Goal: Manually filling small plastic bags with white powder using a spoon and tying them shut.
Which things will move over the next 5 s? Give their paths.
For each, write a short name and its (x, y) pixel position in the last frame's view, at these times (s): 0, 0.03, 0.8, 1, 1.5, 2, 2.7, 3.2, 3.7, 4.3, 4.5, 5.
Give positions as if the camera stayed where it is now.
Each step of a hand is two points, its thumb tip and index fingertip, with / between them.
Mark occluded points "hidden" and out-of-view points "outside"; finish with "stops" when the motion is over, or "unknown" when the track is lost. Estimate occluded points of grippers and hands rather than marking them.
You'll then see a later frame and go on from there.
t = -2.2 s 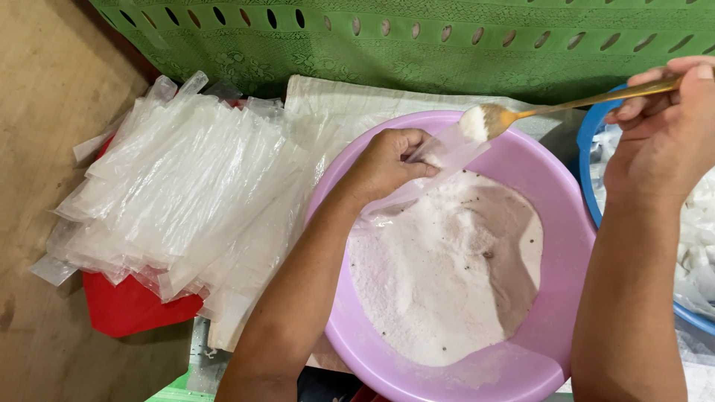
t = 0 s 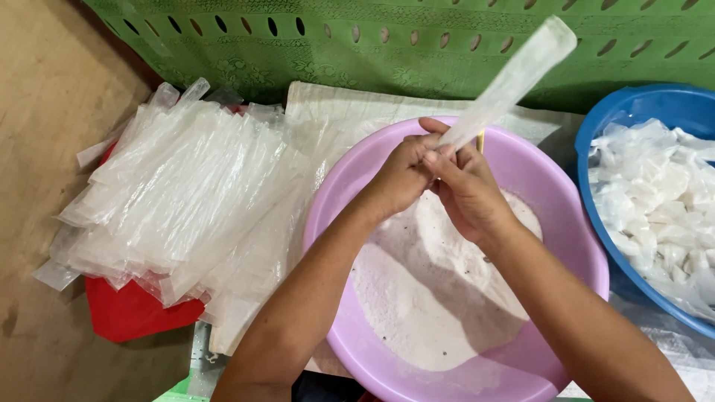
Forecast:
long gold spoon: (480, 145) (480, 145) (480, 145) (480, 145) (480, 145) (480, 145) (480, 145) (480, 145) (480, 145) (480, 170) (485, 173) (476, 175)
narrow clear plastic bag: (492, 103) (497, 109) (463, 147) (417, 167) (450, 151) (436, 136) (443, 157) (454, 146) (661, 94) (671, 128) stops
left hand: (455, 159)/(456, 167) (455, 159)/(458, 167) (424, 137)/(411, 138) (427, 129)/(424, 126) (462, 155)/(453, 142) (433, 135)/(429, 131) (438, 131)/(449, 144) (449, 166)/(444, 137) (448, 152)/(434, 128) (447, 170)/(446, 148) (426, 143)/(424, 122) (285, 155)/(277, 153)
right hand: (431, 149)/(425, 121) (431, 148)/(425, 124) (501, 136)/(498, 152) (437, 192)/(432, 191) (482, 129)/(477, 126) (432, 165)/(436, 157) (445, 159)/(448, 139) (472, 139)/(474, 131) (673, 97)/(683, 82) (480, 126)/(489, 90) (480, 125)/(479, 120) (471, 143)/(466, 148)

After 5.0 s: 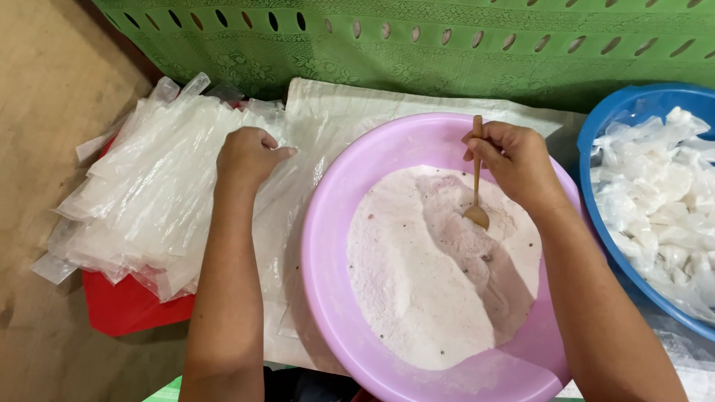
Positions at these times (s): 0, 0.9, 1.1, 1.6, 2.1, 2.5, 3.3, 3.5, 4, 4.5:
long gold spoon: (477, 173) (486, 159) (480, 160) (479, 163) (482, 164) (480, 165) (478, 165) (477, 166) (472, 168) (453, 186)
narrow clear plastic bag: hidden (353, 138) (367, 108) (357, 100) (411, 105) (409, 98) (377, 103) stops
left hand: (284, 151)/(276, 149) (331, 63)/(330, 70) (358, 130)/(340, 85) (377, 128)/(391, 104) (393, 131)/(411, 86) (367, 133)/(378, 123) (365, 146)/(365, 151) (354, 101)/(355, 102) (324, 127)/(293, 140) (404, 96)/(397, 67)
right hand: (472, 140)/(467, 146) (496, 120)/(486, 139) (489, 122)/(481, 141) (487, 126)/(479, 135) (487, 127)/(481, 137) (481, 130)/(476, 141) (479, 131)/(476, 139) (481, 132)/(477, 141) (478, 136)/(471, 148) (458, 155)/(450, 161)

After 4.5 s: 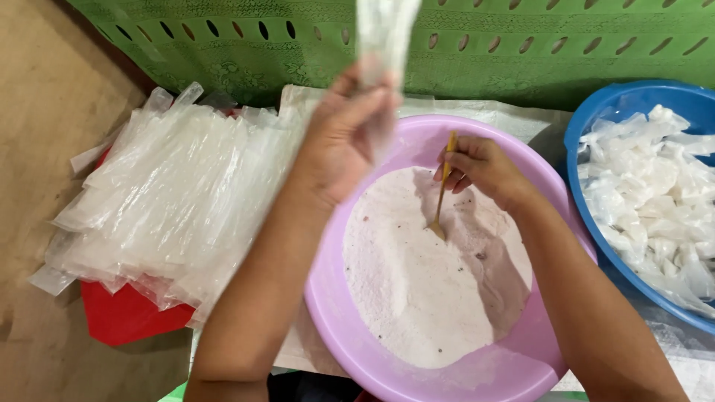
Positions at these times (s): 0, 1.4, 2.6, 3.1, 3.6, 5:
long gold spoon: (444, 186) (565, 111) (563, 111) (520, 115) (502, 142) (562, 108)
narrow clear plastic bag: (383, 61) (399, 172) (398, 173) (397, 184) (388, 156) (391, 186)
left hand: (390, 101)/(382, 73) (420, 167)/(416, 150) (419, 159)/(419, 152) (430, 180)/(430, 166) (417, 148)/(411, 127) (423, 165)/(407, 159)
right hand: (448, 156)/(440, 162) (628, 82)/(615, 85) (626, 83)/(613, 86) (579, 85)/(562, 92) (537, 105)/(527, 110) (640, 84)/(625, 88)

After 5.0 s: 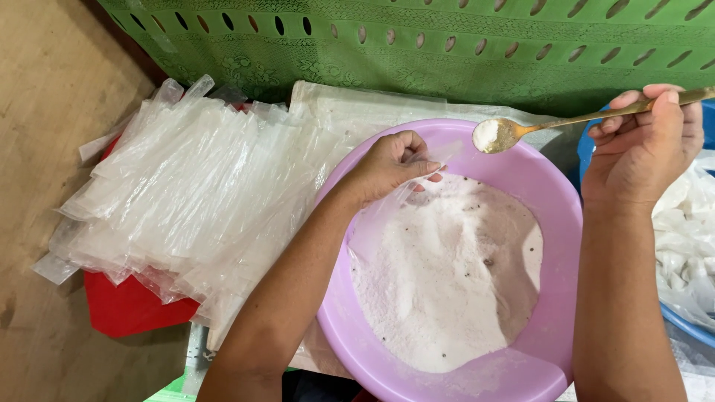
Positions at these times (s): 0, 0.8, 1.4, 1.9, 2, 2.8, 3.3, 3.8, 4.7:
long gold spoon: (592, 116) (594, 118) (592, 118) (577, 126) (595, 113) (473, 193) stops
narrow clear plastic bag: (404, 188) (409, 182) (409, 181) (404, 179) (401, 183) (427, 186) (461, 177) (520, 109) (534, 117)
left hand: (438, 167)/(422, 161) (436, 151)/(430, 150) (438, 151)/(432, 150) (429, 138)/(426, 141) (427, 137)/(425, 139) (442, 144)/(443, 142) (483, 134)/(497, 126) (482, 138)/(482, 163) (486, 147)/(475, 179)
right hand: (664, 96)/(648, 99) (667, 96)/(651, 96) (669, 95)/(651, 97) (667, 119)/(641, 118) (702, 124)/(664, 117) (483, 143)/(483, 142) (508, 140)/(506, 145) (614, 60)/(625, 48) (517, 112)/(486, 142)

